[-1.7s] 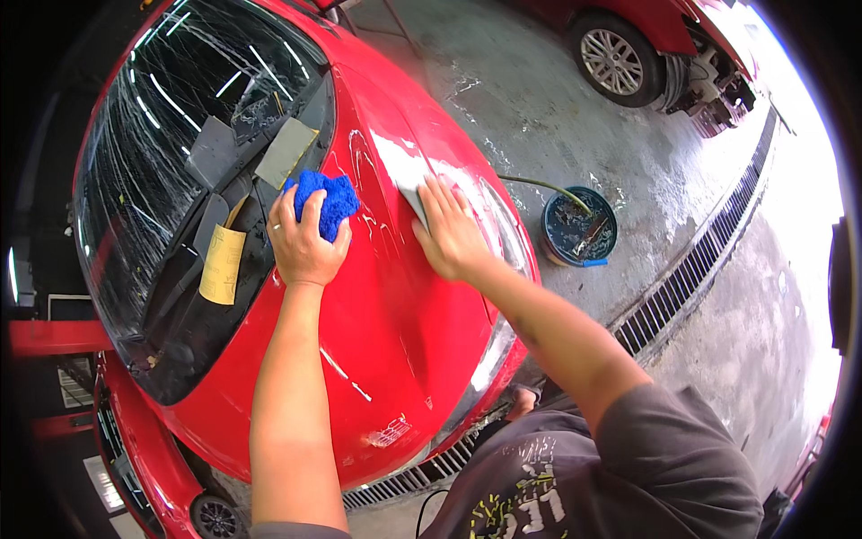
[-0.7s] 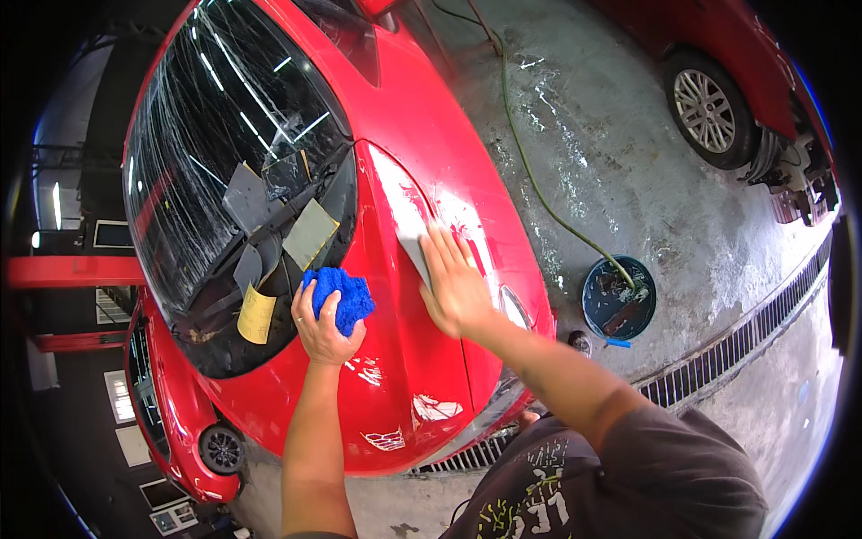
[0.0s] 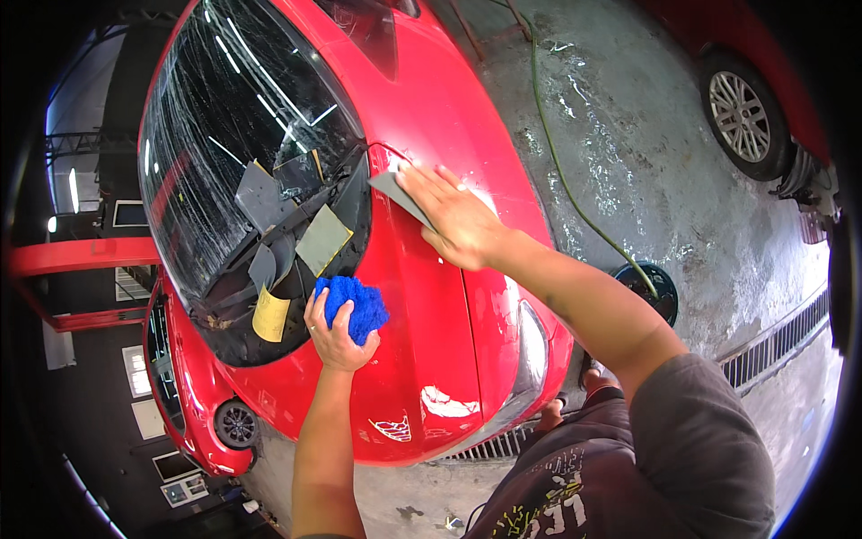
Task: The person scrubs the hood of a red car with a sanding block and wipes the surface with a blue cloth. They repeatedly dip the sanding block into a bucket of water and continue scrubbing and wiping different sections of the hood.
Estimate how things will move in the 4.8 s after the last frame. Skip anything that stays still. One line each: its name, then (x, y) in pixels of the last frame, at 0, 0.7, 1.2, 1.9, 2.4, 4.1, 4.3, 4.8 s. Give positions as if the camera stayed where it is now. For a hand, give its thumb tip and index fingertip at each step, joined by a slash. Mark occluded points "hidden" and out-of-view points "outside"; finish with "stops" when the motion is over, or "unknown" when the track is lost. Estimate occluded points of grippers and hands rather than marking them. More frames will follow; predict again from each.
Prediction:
gray sanding block: (403, 195) (415, 219) (383, 193) (387, 196) (379, 203) (437, 248) (443, 268) (430, 222)
right hand: (423, 233)/(403, 175) (438, 250)/(408, 193) (390, 233)/(396, 182) (383, 227)/(401, 176) (382, 224)/(385, 174) (443, 300)/(452, 245) (446, 298)/(451, 242) (440, 252)/(425, 194)

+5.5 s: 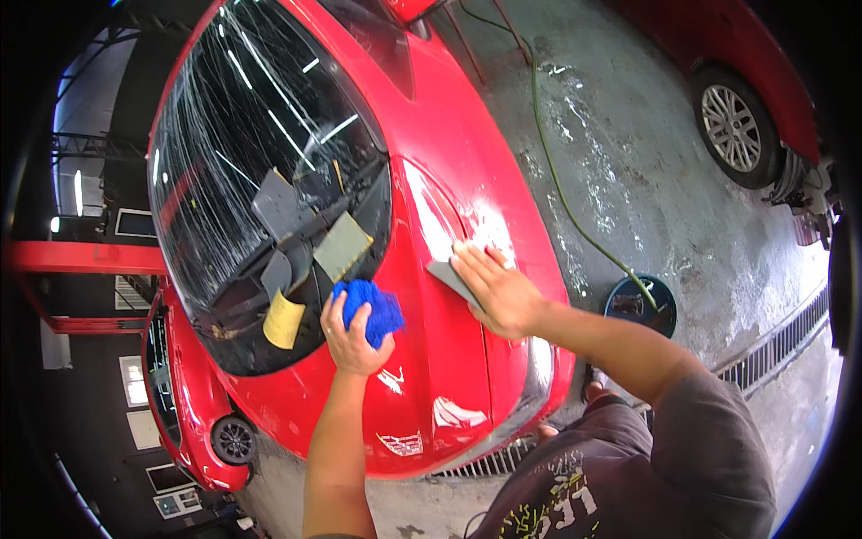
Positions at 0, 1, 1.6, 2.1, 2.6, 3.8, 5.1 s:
blue microfiber cloth: (366, 311) (380, 293) (390, 288) (422, 418) (340, 366) stops
gray sanding block: (455, 279) (460, 308) (532, 442) (500, 427) (437, 450) (455, 442) (473, 427)
left hand: (387, 330)/(365, 304) (397, 301)/(376, 286) (429, 293)/(400, 270) (443, 426)/(433, 425) (353, 373)/(345, 362) stops
right hand: (460, 293)/(449, 244) (437, 334)/(460, 295) (528, 454)/(538, 426) (489, 438)/(506, 409) (422, 450)/(443, 438) (438, 441)/(464, 432) (454, 436)/(477, 424)

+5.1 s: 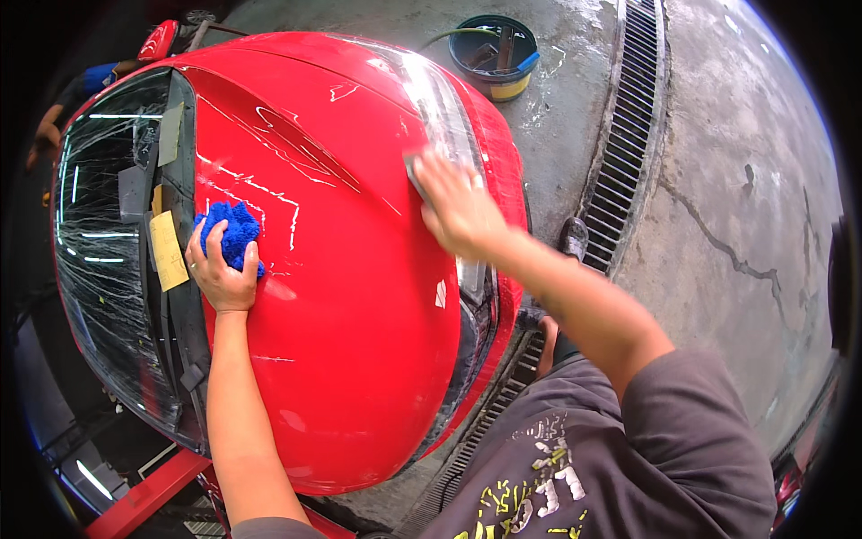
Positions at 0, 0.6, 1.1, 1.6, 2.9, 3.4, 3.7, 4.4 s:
gray sanding block: (423, 177) (401, 142) (366, 179) (341, 129) (411, 163) (408, 151) (302, 89) (353, 119)
right hand: (426, 216)/(422, 169) (405, 179)/(401, 137) (379, 224)/(372, 178) (351, 152)/(350, 116) (423, 210)/(422, 157) (425, 173)/(395, 130) (332, 119)/(315, 82) (365, 140)/(353, 104)

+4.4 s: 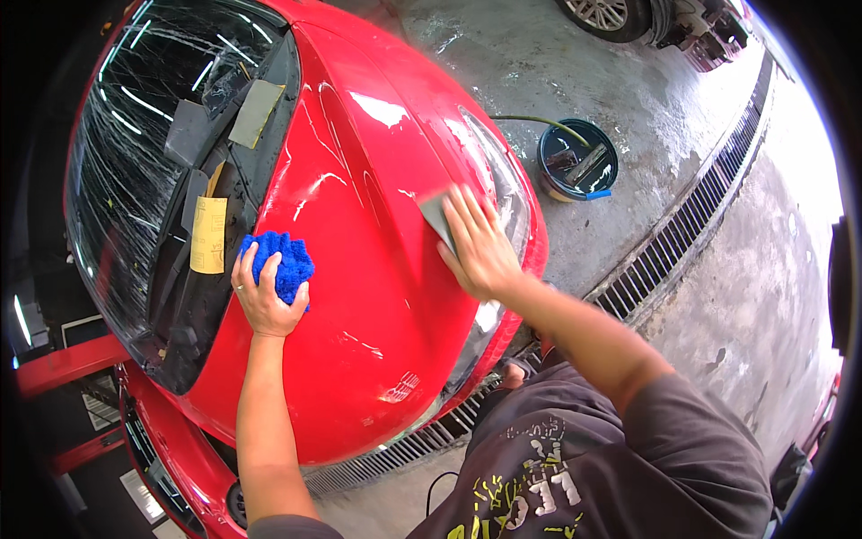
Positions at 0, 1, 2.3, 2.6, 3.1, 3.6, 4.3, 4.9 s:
blue microfiber cloth: (277, 267) (284, 256) (275, 275) (275, 275) (281, 266) (371, 181) (285, 202) (288, 201)
gray sanding block: (442, 217) (425, 199) (425, 349) (466, 357) (534, 325) (510, 261) (392, 171) (386, 165)
left hand: (301, 281)/(277, 253) (307, 265)/(282, 240) (440, 366)/(434, 362) (454, 366)/(456, 367) (322, 284)/(273, 259) (392, 183)/(381, 172) (303, 213)/(280, 178) (306, 210)/(280, 177)
right hand: (442, 245)/(449, 200) (410, 244)/(417, 201) (451, 379)/(458, 370) (479, 367)/(486, 344) (536, 329)/(542, 326) (500, 270)/(503, 259) (393, 204)/(409, 161) (396, 202)/(398, 161)

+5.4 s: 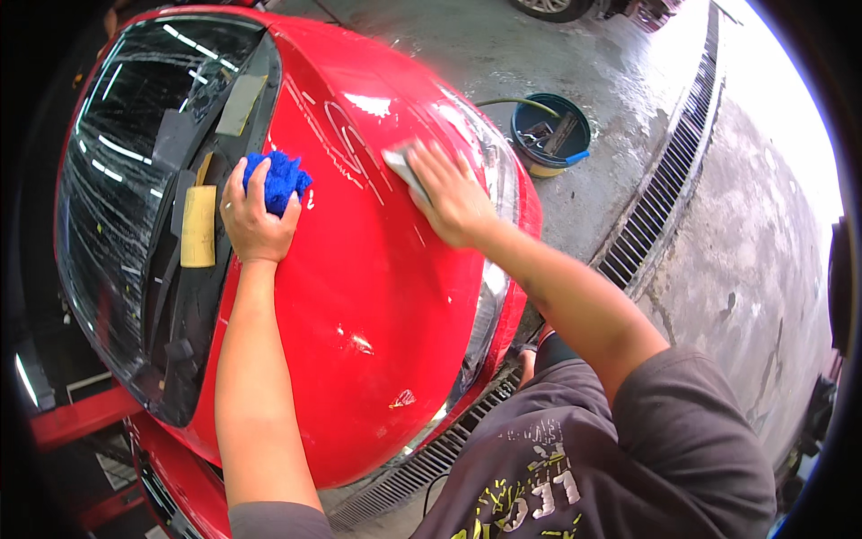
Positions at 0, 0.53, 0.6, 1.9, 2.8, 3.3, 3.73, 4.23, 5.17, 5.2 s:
blue microfiber cloth: (275, 183) (275, 187) (275, 186) (269, 184) (271, 192) (271, 200) (274, 193) (275, 179) (269, 174) (268, 175)
gray sanding block: (407, 171) (467, 231) (462, 222) (463, 269) (440, 196) (449, 210) (407, 204) (436, 257) (449, 335) (443, 324)
left hand: (289, 192)/(266, 159) (289, 200)/(265, 164) (290, 198)/(265, 163) (281, 190)/(262, 157) (285, 203)/(263, 166) (290, 214)/(266, 174) (289, 205)/(268, 168) (291, 182)/(270, 151) (280, 177)/(261, 149) (281, 176)/(262, 148)
right hand: (417, 202)/(419, 160) (462, 250)/(460, 209) (461, 244)/(459, 203) (455, 296)/(474, 247) (454, 229)/(444, 176) (451, 225)/(440, 179) (413, 232)/(410, 186) (432, 289)/(445, 247) (449, 361)/(453, 324) (442, 345)/(447, 306)

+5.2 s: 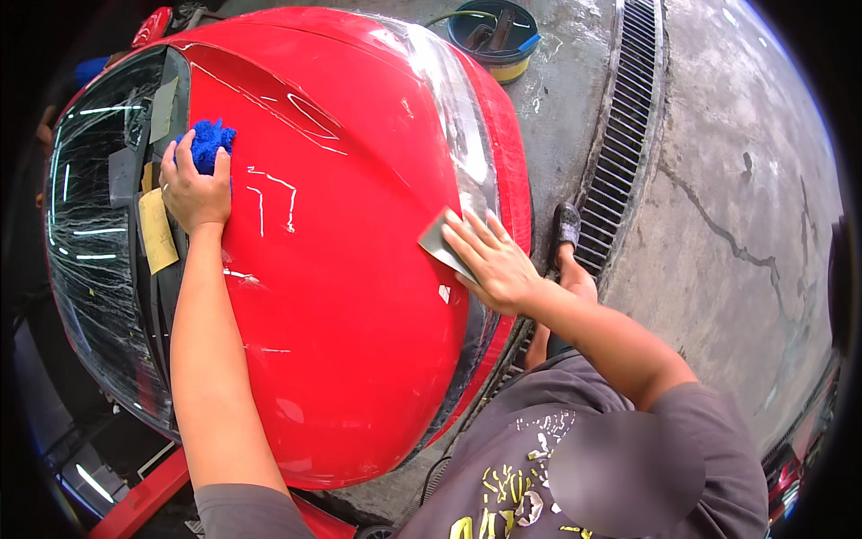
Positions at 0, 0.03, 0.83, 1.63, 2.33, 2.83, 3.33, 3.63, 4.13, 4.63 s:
blue microfiber cloth: (206, 150) (205, 150) (206, 148) (205, 151) (206, 153) (210, 145) (209, 172) (211, 157) (254, 133) (261, 76)
gray sanding block: (446, 244) (433, 231) (435, 216) (431, 169) (443, 212) (416, 173) (289, 87) (210, 46) (419, 77) (457, 1)
left hand: (216, 147)/(190, 129) (216, 145)/(190, 128) (216, 147)/(190, 127) (217, 152)/(192, 129) (217, 158)/(192, 134) (230, 149)/(199, 124) (238, 175)/(204, 147) (240, 163)/(204, 137) (295, 110)/(251, 110) (292, 56)/(274, 62)
right hand: (457, 275)/(446, 229) (441, 257)/(430, 208) (435, 248)/(446, 195) (433, 205)/(441, 150) (438, 233)/(442, 179) (423, 205)/(413, 154) (302, 96)/(288, 70) (222, 57)/(226, 43) (439, 70)/(420, 74) (479, 15)/outside

